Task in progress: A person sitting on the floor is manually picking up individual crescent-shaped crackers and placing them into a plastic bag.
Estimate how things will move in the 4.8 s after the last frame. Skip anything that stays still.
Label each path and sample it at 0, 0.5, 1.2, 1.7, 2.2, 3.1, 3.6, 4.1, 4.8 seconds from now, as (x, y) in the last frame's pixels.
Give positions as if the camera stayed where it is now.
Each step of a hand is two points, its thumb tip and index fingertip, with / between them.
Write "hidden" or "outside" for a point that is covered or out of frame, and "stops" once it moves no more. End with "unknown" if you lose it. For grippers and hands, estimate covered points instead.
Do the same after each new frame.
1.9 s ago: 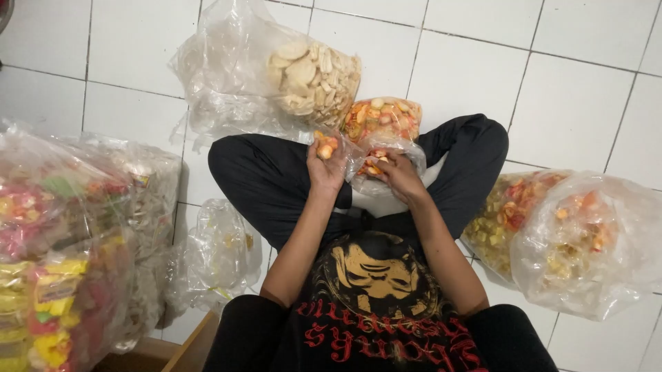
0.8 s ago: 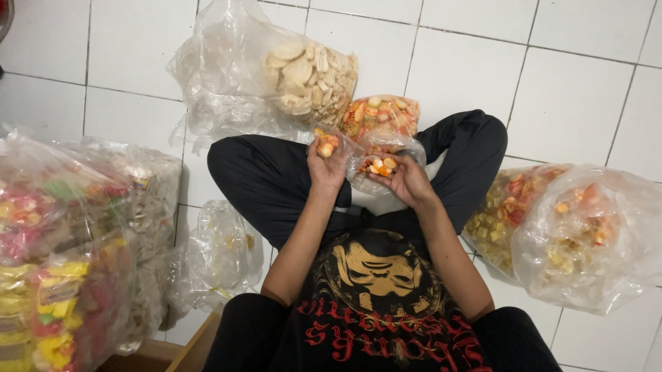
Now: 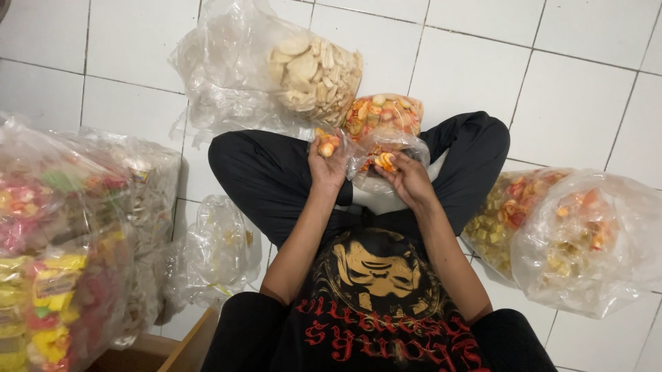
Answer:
small clear bag of orange crackers: (328, 144) (328, 144) (330, 146) (332, 147) (336, 147) (334, 145) (334, 145) (337, 145) (341, 145)
handful of orange crackers: (384, 161) (379, 167) (363, 162) (357, 154) hidden hidden hidden hidden hidden
right hand: (392, 157)/(385, 150) (382, 166)/(376, 150) (366, 162)/(363, 150) (368, 163)/(366, 145) (363, 175)/(349, 145) (350, 158)/(358, 157) (368, 161)/(372, 157) (389, 174)/(394, 164) (372, 161)/(368, 156)

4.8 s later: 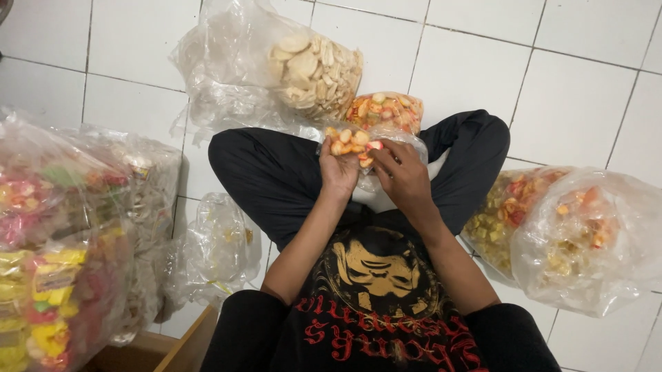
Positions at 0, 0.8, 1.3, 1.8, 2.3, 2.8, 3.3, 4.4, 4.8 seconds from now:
small clear bag of orange crackers: (343, 143) (347, 146) (331, 145) (327, 145) (327, 146) (326, 147) (337, 147) (336, 143) (330, 142)
left hand: (331, 134)/(342, 129) (335, 136)/(349, 131) (314, 132)/(328, 127) (313, 134)/(325, 130) (313, 135)/(326, 131) (310, 135)/(324, 132) (323, 132)/(337, 128) (319, 131)/(333, 129) (314, 134)/(326, 131)
right hand: (375, 158)/(371, 152) (373, 160)/(356, 150) (387, 169)/(381, 158) (364, 160)/(367, 152) (362, 161)/(367, 156) (369, 159)/(370, 151) (364, 167)/(375, 151) (362, 163)/(366, 158) (361, 157)/(365, 151)

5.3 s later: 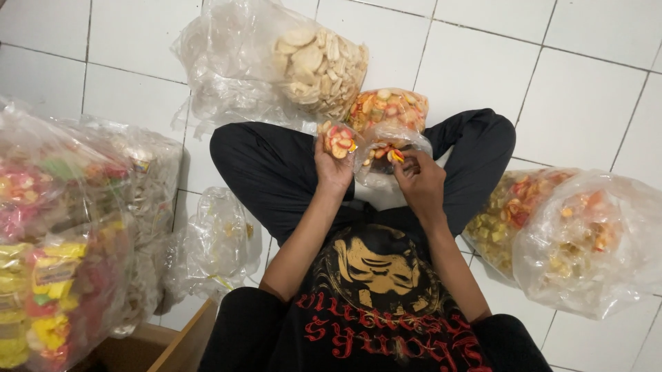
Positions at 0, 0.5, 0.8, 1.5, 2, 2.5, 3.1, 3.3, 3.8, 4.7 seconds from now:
small clear bag of orange crackers: (338, 141) (344, 139) (347, 141) (346, 136) (370, 143) (359, 170) (363, 154) (373, 150) (429, 153) (605, 239)
handful of orange crackers: (393, 155) (382, 158) (364, 152) hidden hidden hidden hidden hidden hidden hidden
left hand: (322, 131)/(335, 128) (327, 127)/(341, 125) (336, 131)/(348, 130) (366, 144)/(365, 139) (371, 169)/(371, 179) (379, 169)/(374, 143) (365, 127)/(365, 136) (374, 123)/(375, 131) (443, 127)/(440, 134) (618, 221)/(599, 221)
right hand: (393, 163)/(402, 157) (380, 164)/(389, 154) (360, 157)/(371, 151) (362, 144)/(362, 134) (387, 149)/(389, 137) (371, 160)/(367, 160) (375, 133)/(368, 131) (384, 126)/(376, 127) (455, 129)/(446, 131) (622, 234)/(635, 223)

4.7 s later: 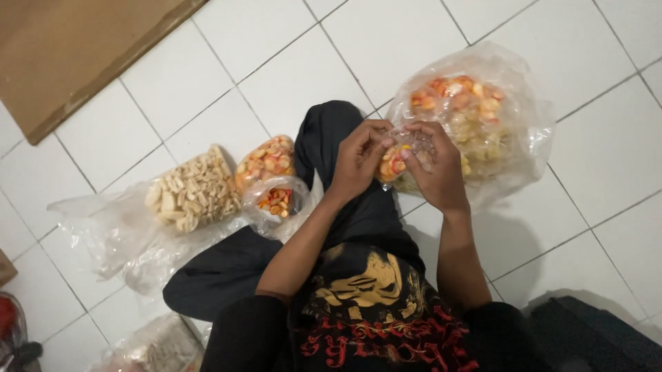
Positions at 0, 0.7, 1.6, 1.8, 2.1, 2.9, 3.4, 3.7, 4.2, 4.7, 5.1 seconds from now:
small clear bag of orange crackers: (399, 158) (488, 126) (452, 86) (449, 91) (445, 88) (459, 83) (462, 76) (465, 84) (463, 80) hidden hidden
left hand: (391, 140)/(387, 148) (461, 120)/(467, 111) (434, 82)/(440, 75) (445, 77)/(441, 80) (444, 75)/(448, 65) (449, 100)/(460, 81) (449, 94)/(456, 82) (455, 94)/(469, 51) (458, 99)/(463, 78) (333, 130)/(328, 111) (218, 187)/(205, 176)
right hand: (402, 147)/(406, 128) (480, 127)/(499, 107) (460, 97)/(457, 83) (456, 84)/(456, 82) (446, 78)/(450, 70) (466, 89)/(470, 77) (465, 78)/(468, 71) (462, 86)/(462, 73) (464, 85)/(468, 76) (340, 118)/(333, 110) (226, 176)/(217, 174)

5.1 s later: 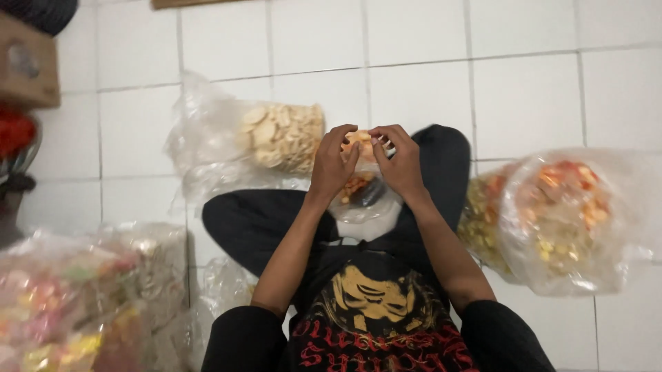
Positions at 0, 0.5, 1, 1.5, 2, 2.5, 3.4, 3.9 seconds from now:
small clear plastic bag: hidden hidden hidden (213, 182) (217, 181) (212, 181) (260, 192) (334, 171)
left hand: (356, 144)/(357, 128) (250, 175)/(249, 166) (204, 192)/(203, 183) (203, 188)/(203, 181) (204, 188)/(204, 182) (208, 186)/(207, 181) (270, 191)/(247, 171) (311, 173)/(287, 162)
right hand: (373, 139)/(369, 133) (256, 166)/(251, 164) (213, 190)/(202, 187) (221, 182)/(230, 180) (228, 180)/(239, 181) (218, 187)/(220, 174) (287, 194)/(282, 192) (360, 174)/(364, 174)

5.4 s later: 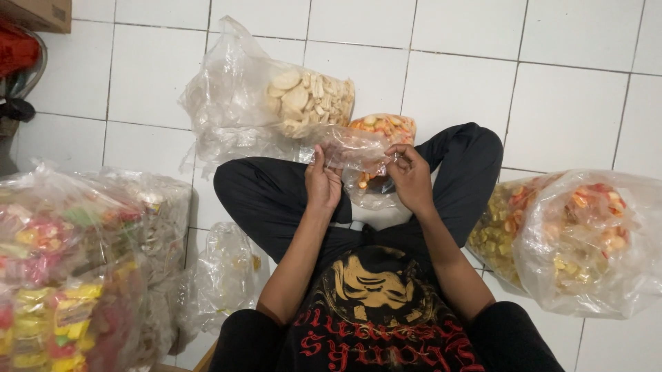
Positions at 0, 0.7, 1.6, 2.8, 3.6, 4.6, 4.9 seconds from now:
small clear plastic bag: (354, 151) (358, 158) (342, 158) (316, 174) (322, 170) (325, 168) (334, 169)
handful of orange crackers: hidden hidden hidden hidden hidden (373, 175) (356, 179)
left hand: (318, 146)/(329, 143) (334, 154)/(339, 147) (316, 150)/(335, 138) (284, 154)/(300, 155) (297, 147)/(317, 147) (302, 147)/(322, 147) (310, 148)/(331, 147)
right hand: (388, 160)/(388, 152) (360, 179)/(372, 146) (345, 179)/(352, 148) (362, 178)/(366, 174) (363, 183)/(364, 178) (376, 181)/(380, 165) (354, 186)/(359, 176)

